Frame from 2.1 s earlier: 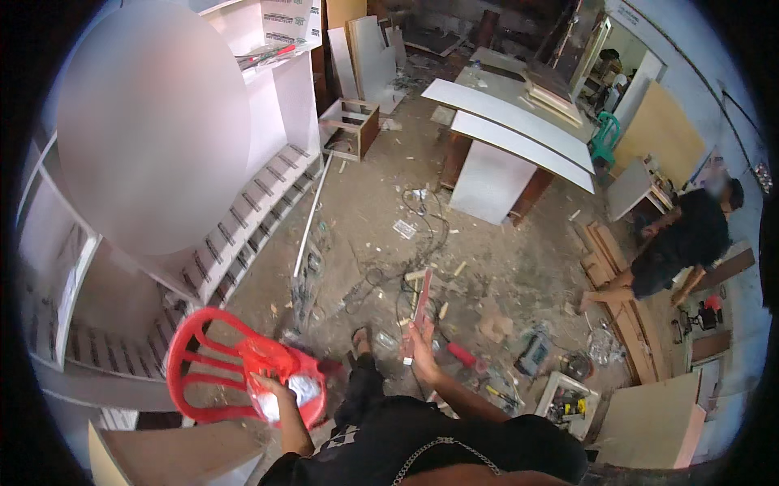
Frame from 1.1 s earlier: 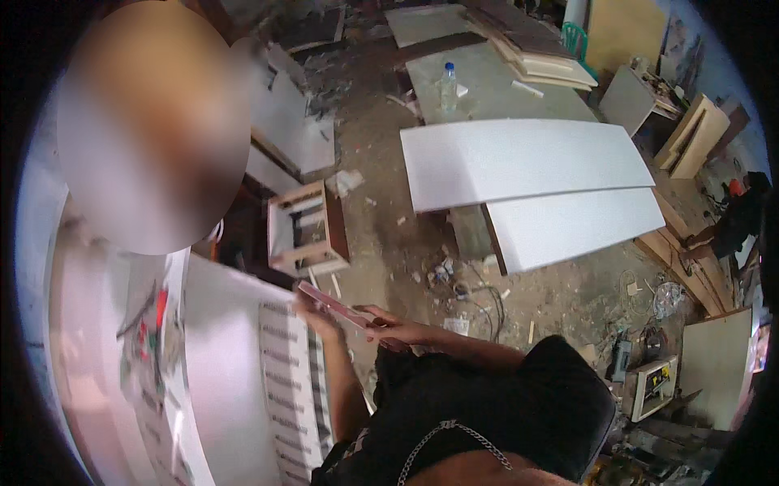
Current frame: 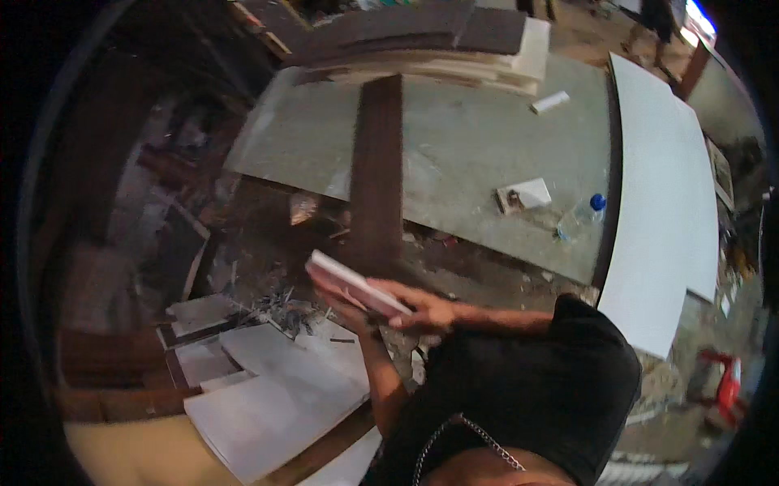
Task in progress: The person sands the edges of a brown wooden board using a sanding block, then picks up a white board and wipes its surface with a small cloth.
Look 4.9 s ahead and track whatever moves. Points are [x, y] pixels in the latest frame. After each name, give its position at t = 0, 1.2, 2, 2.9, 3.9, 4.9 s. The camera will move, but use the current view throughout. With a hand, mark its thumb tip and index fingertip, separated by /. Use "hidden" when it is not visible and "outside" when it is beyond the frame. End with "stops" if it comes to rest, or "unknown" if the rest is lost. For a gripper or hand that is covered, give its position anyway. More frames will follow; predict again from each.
white sanding block with red sandpaper: [359, 287] [351, 315] [376, 261] [384, 264] [370, 283] [372, 267]
long brown board with one white face: [377, 170] [342, 192] [354, 234] [355, 234] [351, 224] [349, 215]
left hand: [326, 292]/[320, 275] [375, 246]/[376, 242] [378, 244]/[369, 238] [379, 244]/[371, 239] [390, 236]/[379, 230] [395, 225]/[411, 209]
right hand: [393, 326]/[371, 286] [350, 314]/[367, 315] [375, 266]/[392, 265] [389, 265]/[400, 261] [353, 292]/[378, 288] [362, 278]/[381, 276]

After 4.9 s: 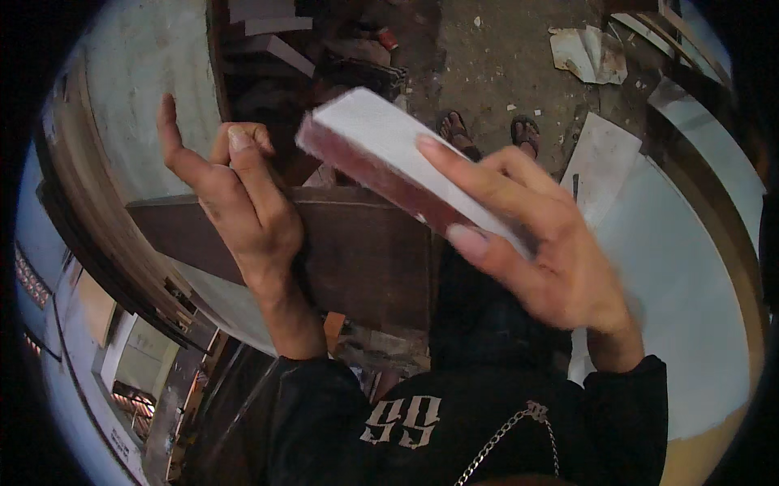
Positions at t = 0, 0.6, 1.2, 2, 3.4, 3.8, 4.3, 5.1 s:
white sanding block with red sandpaper: [414, 176] [391, 123] [585, 163] [454, 69] [355, 23] outside outside [458, 115]
long brown board with one white face: [310, 249] [314, 243] [245, 278] [207, 41] [200, 60] [204, 55] [205, 57] [202, 67]
left hand: [238, 132]/[180, 107] [247, 116]/[180, 89] [449, 258]/[427, 189] unknown
right hand: [473, 223]/[454, 131] [374, 127]/[367, 67] [585, 153]/[576, 112] [449, 94]/[465, 40] [300, 119]/[395, 16] [351, 22]/outside [370, 2]/outside [414, 150]/[478, 84]

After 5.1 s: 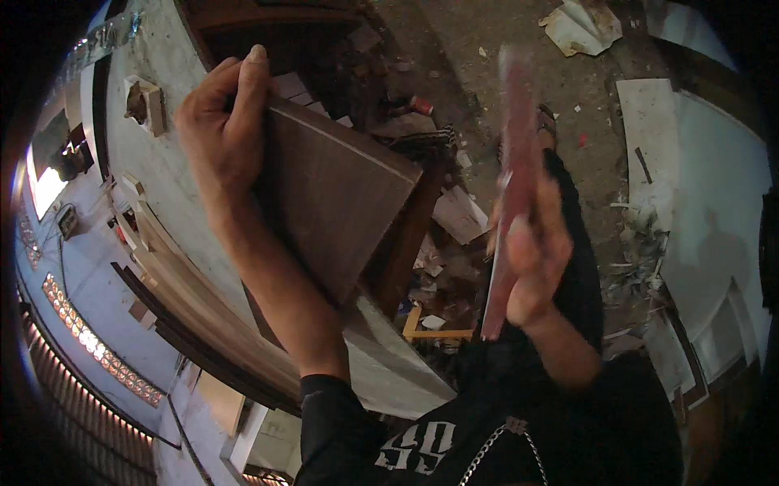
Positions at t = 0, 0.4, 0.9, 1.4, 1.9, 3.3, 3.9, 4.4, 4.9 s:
white sanding block with red sandpaper: [516, 194] [464, 247] [463, 246] [494, 287] [674, 227] outside [682, 136] [629, 279] [612, 225]
long brown board with one white face: [314, 219] [317, 214] [310, 218] [320, 222] [292, 294] [405, 336] [417, 321] [441, 264] [440, 285]
left hand: [261, 49]/[255, 90] [265, 50]/[258, 92] [260, 57]/[259, 95] [276, 56]/[274, 89] [409, 299]/[459, 271] [483, 423]/[495, 404] [360, 368]/[372, 363] [330, 343]/[328, 340] [381, 122]/[342, 101]
right hand: [497, 236]/[519, 158] [465, 291]/[486, 212] [463, 300]/[492, 213] [492, 312]/[509, 254] [678, 211]/[687, 200] unknown

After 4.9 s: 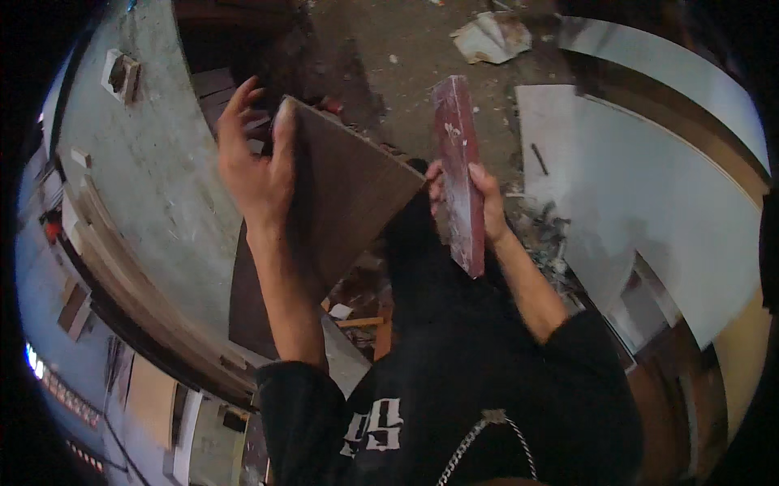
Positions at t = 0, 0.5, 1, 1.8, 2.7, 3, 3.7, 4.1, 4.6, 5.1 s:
white sanding block with red sandpaper: [460, 176] [450, 145] [446, 141] [416, 157] [397, 176] [405, 142] [422, 235] [486, 168] [407, 180] [382, 185]
long brown board with one white face: [316, 219] [324, 209] [307, 211] [263, 213] [266, 214] [267, 211] [299, 217] [302, 253] [312, 257] [317, 256]
left hand: [280, 105]/[257, 92] [255, 87]/[268, 124] [246, 91]/[257, 123] [201, 88]/[223, 111] [207, 88]/[223, 115] [207, 87]/[225, 116] [251, 93]/[255, 117] [402, 219]/[377, 182] [409, 252]/[334, 253] [405, 250]/[335, 249]
right hand: [470, 173]/[434, 154] [438, 185]/[421, 143] [429, 179]/[416, 128] [399, 163]/[393, 114] [381, 213]/[387, 151] [394, 152]/[387, 103] [418, 260]/[424, 206] [497, 161]/[487, 136] [425, 186]/[392, 146] [412, 215]/[371, 174]

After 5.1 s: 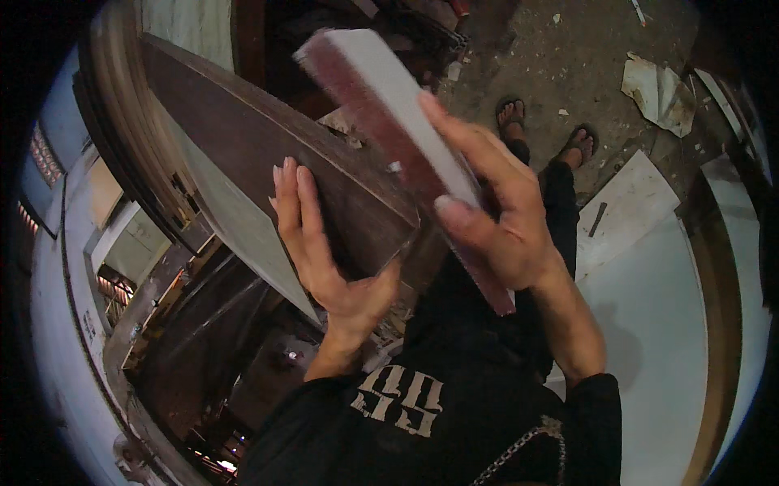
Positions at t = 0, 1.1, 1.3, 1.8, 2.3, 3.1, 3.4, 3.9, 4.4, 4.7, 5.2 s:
white sanding block with red sandpaper: [411, 158] [356, 143] [417, 149] [366, 167] [600, 213] outside stops
long brown board with one white face: [274, 158] [250, 158] [256, 156] [242, 155] [211, 152] [252, 78] [182, 25] [155, 29] [108, 94] [150, 85] [227, 59]
left hand: [396, 226]/[300, 166] [382, 232]/[314, 169] [375, 234]/[314, 172] [373, 238]/[314, 176] [346, 242]/[281, 207] [339, 223]/[384, 192] [307, 106]/[384, 53] [327, 72]/[389, 45] unknown
right hand: [434, 211]/[429, 102] [343, 173]/[353, 81] [410, 160]/[404, 89] [353, 203]/[355, 102] [587, 193]/[595, 140] [205, 23]/outside unknown

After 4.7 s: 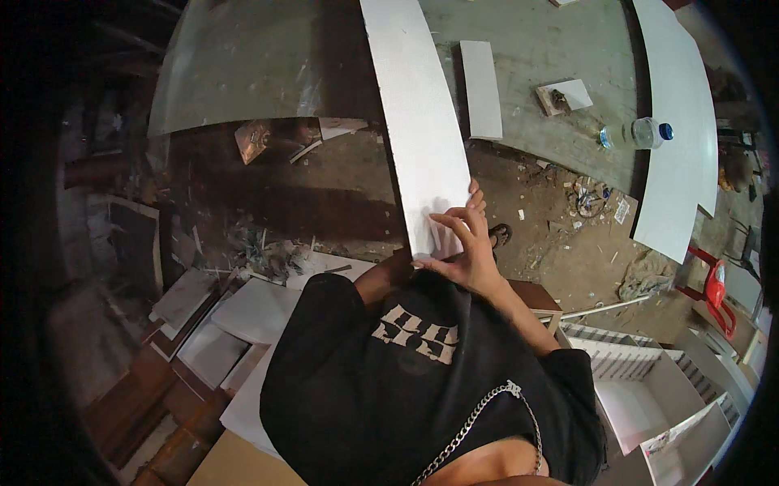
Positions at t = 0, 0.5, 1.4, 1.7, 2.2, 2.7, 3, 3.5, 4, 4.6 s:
white sanding block with red sandpaper: [481, 89] [481, 89] [481, 89] [481, 89] [481, 89] [481, 89] [469, 77] [507, 17] [516, 19] hidden
long brown board with one white face: [420, 128] [417, 124] [334, 120] [303, 146] [327, 121] [303, 120] [317, 122] [351, 120] [381, 112] [393, 109]
left hand: [439, 177]/[461, 175] [407, 163]/[424, 159] [329, 82]/[338, 69] [285, 108]/[288, 97] [292, 136]/[287, 136] [277, 139]/[269, 143] [281, 135]/[284, 144] [316, 113]/[323, 123] [345, 104]/[358, 116] [386, 229]/[384, 225]
right hand: [422, 262]/[437, 217] [469, 221]/[471, 224] [442, 255]/[436, 227] [424, 238]/[415, 217] [437, 165]/[446, 141] [452, 115]/[493, 93] [463, 116]/[493, 101] [520, 40]/[532, 28] [550, 114]/[557, 97] [538, 250]/[539, 241]

